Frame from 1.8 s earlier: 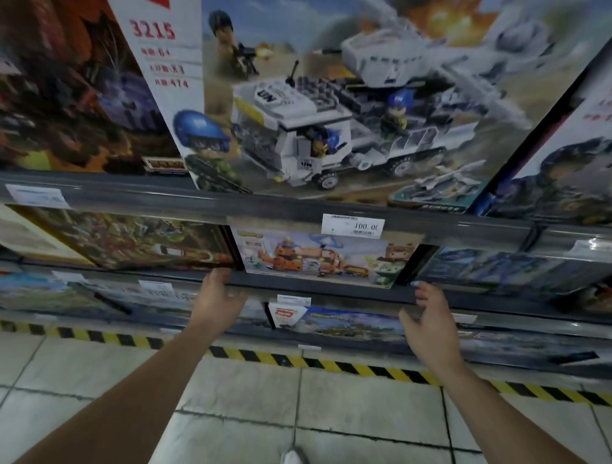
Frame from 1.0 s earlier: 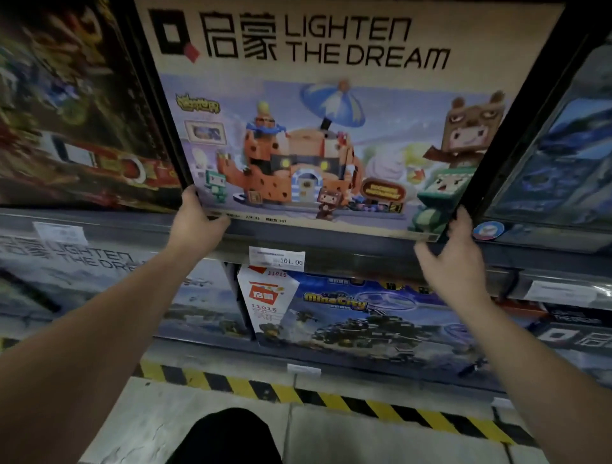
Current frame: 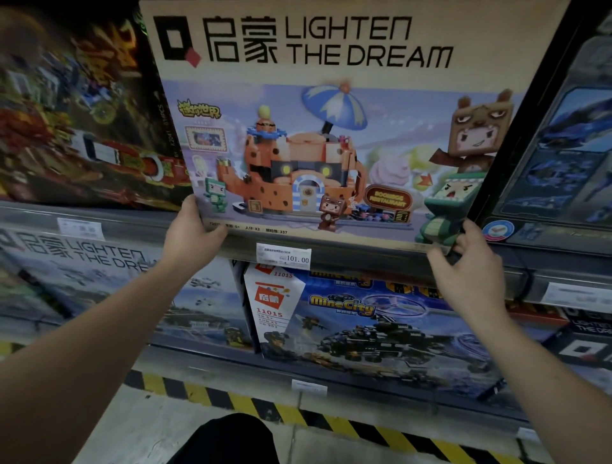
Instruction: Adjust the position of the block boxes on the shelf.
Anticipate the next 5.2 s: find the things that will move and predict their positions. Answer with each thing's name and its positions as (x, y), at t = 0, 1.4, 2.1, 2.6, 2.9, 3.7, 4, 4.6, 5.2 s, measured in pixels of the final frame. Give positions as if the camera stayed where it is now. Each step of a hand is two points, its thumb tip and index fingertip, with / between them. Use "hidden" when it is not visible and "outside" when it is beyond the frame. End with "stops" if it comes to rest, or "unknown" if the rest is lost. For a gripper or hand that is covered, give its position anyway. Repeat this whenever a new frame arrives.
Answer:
gray block box with blue robot: (566, 151) (566, 151) (566, 151) outside (606, 144) (547, 143) (498, 153) stops
left hand: (225, 223)/(209, 206) (322, 210)/(314, 180) (543, 259)/(499, 194) (518, 234)/(468, 198) (522, 240)/(486, 216) (530, 265)/(499, 228) outside outside outside
right hand: (431, 247)/(451, 218) (475, 234)/(492, 214) outside outside outside outside outside outside outside

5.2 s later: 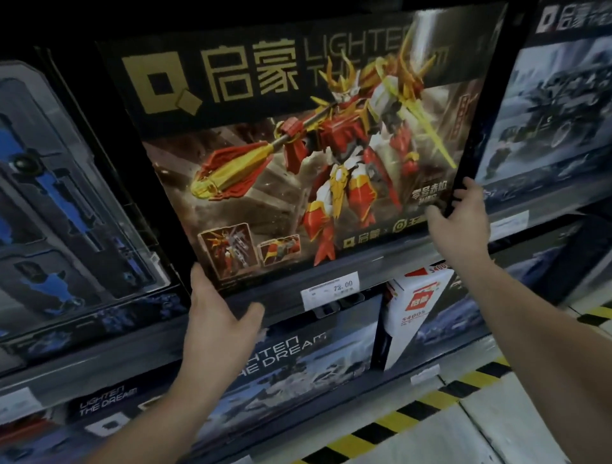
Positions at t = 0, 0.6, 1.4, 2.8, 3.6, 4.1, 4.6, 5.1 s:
dark block box with red and gold robot: (325, 158) (334, 148) (344, 151) (333, 151) (511, 129) stops
blue-gray block box with black police truck: (555, 105) (555, 105) (555, 105) (555, 105) (555, 105) (596, 94) (596, 97) (608, 98)
left hand: (256, 296)/(195, 257) (242, 281)/(182, 260) (248, 302)/(182, 269) (255, 305)/(193, 276) (529, 214)/(485, 181) (510, 198)/(467, 182) (507, 205)/(467, 185) (507, 213)/(468, 188)
right hand: (431, 206)/(465, 180) (437, 212)/(440, 182) (442, 224)/(448, 186) (431, 235)/(453, 188) (611, 175)/outside (610, 165)/outside outside outside

